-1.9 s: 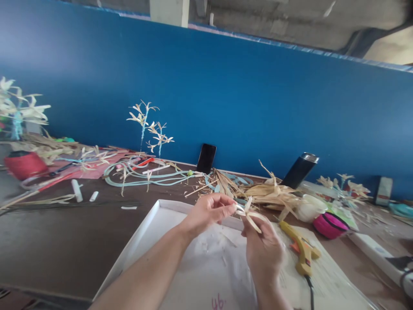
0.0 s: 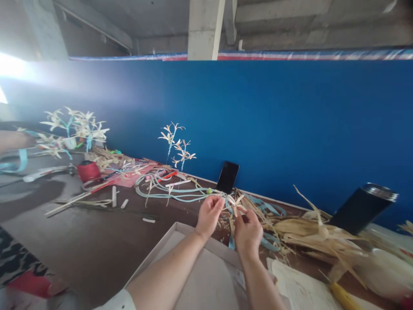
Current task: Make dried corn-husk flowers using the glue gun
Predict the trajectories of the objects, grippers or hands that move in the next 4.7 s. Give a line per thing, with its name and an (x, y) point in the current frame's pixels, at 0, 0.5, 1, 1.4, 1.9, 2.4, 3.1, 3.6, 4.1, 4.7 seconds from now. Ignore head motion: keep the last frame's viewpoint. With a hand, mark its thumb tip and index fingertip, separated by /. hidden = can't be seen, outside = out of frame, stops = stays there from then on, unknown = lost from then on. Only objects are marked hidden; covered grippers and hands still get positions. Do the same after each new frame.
small cream corn-husk flower: (235, 203) (232, 206) (233, 208) (234, 208) (230, 209) (229, 210) (227, 210) (226, 211) (224, 212) (222, 212)
left hand: (222, 198)/(222, 203) (226, 202)/(225, 207) (225, 203)/(223, 213) (225, 203)/(222, 213) (225, 199)/(224, 203) (222, 200)/(222, 207) (227, 204)/(226, 206) (226, 205)/(226, 207) (221, 197)/(223, 197) (218, 198)/(220, 200)
right hand: (236, 209)/(237, 208) (234, 211)/(234, 209) (233, 210)/(234, 209) (233, 209)/(234, 210) (229, 212)/(230, 210) (228, 212)/(229, 211) (225, 215)/(224, 212) (224, 217)/(222, 213) stops

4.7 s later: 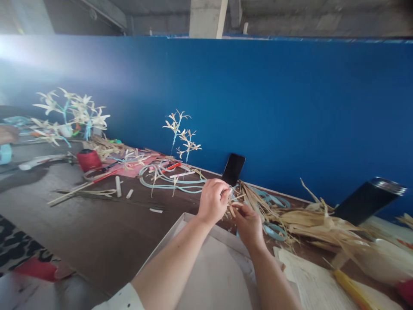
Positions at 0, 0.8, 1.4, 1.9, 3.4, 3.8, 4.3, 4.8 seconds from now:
small cream corn-husk flower: (232, 202) (234, 202) (234, 202) (236, 202) (238, 201) (243, 200) stops
left hand: (229, 189)/(230, 191) (230, 191)/(231, 191) (227, 186)/(232, 184) (234, 192)/(237, 189) (229, 186)/(229, 177) (240, 195)/(238, 190) (236, 196)/(236, 187) (236, 189)/(234, 186)
right hand: (232, 207)/(230, 206) (232, 206)/(231, 206) (236, 206)/(234, 206) (235, 206)/(233, 204) (239, 204)/(238, 205) (242, 203)/(242, 203) (242, 202)/(242, 204) (244, 201)/(244, 201)

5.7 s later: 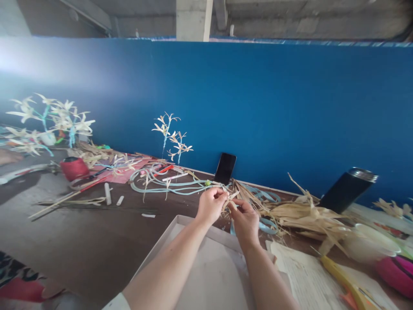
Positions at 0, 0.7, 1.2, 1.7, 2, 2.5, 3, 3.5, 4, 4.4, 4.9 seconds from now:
small cream corn-husk flower: (229, 197) (239, 194) (238, 192) (238, 193) (236, 191) (236, 189) (233, 188) (235, 187) (235, 188) (237, 190) (240, 194)
left hand: (227, 193)/(227, 196) (226, 194)/(229, 193) (232, 203)/(237, 201) (231, 202)/(236, 202) (231, 202)/(234, 203) (229, 199)/(231, 201) (229, 197)/(230, 198) (230, 197)/(231, 197) (230, 197)/(232, 198) (231, 199)/(233, 201) (231, 202)/(233, 203)
right hand: (230, 201)/(230, 202) (239, 198)/(238, 199) (237, 197)/(235, 195) (236, 196)/(233, 195) (236, 196)/(232, 193) (236, 201)/(241, 191) (241, 194)/(241, 198) (239, 195)/(237, 196) (240, 196)/(240, 191) (236, 197)/(237, 194) (237, 197)/(235, 200)

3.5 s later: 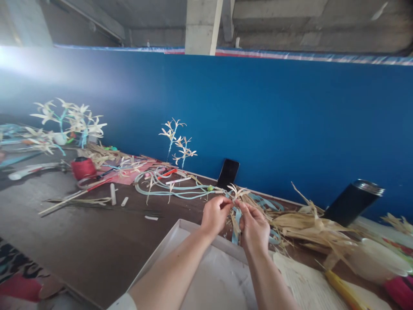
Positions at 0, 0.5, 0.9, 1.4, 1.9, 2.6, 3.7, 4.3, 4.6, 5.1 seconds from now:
small cream corn-husk flower: (237, 194) (238, 194) (240, 197) (243, 201) (243, 200) (229, 193) (225, 186) (230, 192) (236, 196) (238, 196)
right hand: (242, 202)/(239, 202) (243, 202)/(243, 198) (238, 204)/(239, 201) (239, 204)/(237, 206) (238, 204)/(236, 203) (231, 207)/(233, 210) (263, 207)/(264, 204) (243, 204)/(242, 200) (237, 206)/(236, 203) (240, 204)/(239, 200)

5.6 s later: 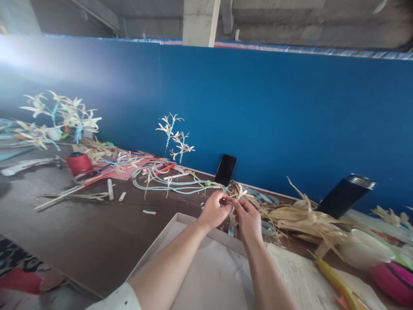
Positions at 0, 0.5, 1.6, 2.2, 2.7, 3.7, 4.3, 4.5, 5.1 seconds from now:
small cream corn-husk flower: (240, 194) (238, 195) (224, 188) (226, 189) (220, 185) (221, 185) (232, 196) (231, 195) (226, 191)
left hand: (231, 204)/(231, 200) (235, 201)/(234, 197) (226, 192)/(226, 192) (228, 193)/(227, 193) (223, 188)/(223, 191) (224, 189)/(223, 191) (229, 198)/(230, 197) (229, 197)/(229, 196) (224, 194)/(224, 194)
right hand: (234, 199)/(232, 202) (233, 202)/(232, 204) (225, 204)/(229, 193) (229, 201)/(228, 198) (229, 201)/(228, 206) (230, 201)/(231, 211) (234, 201)/(232, 204) (235, 202)/(233, 203) (234, 205)/(233, 204)

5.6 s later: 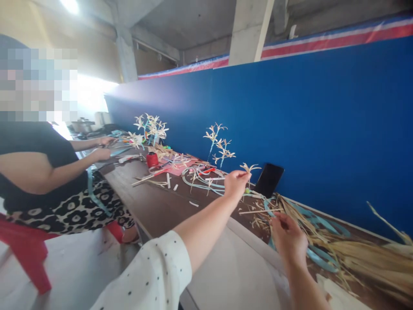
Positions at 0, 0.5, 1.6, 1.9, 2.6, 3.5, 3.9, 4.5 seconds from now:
small cream corn-husk flower: (249, 170) (199, 174) (204, 180) stops
left hand: (250, 174)/(248, 175) (199, 179)/(196, 179) (208, 167)/(210, 167) (269, 190)/(270, 190) (273, 214)/(275, 208) (268, 210)/(269, 210) (268, 214)/(270, 208) (272, 214)/(265, 200)
right hand: (275, 219)/(274, 215) (272, 217)/(272, 214) (272, 218)/(272, 215) (274, 213)/(275, 213) (279, 213)/(275, 210) (276, 212)/(271, 212) (273, 213)/(272, 217) (281, 212)/(280, 216)

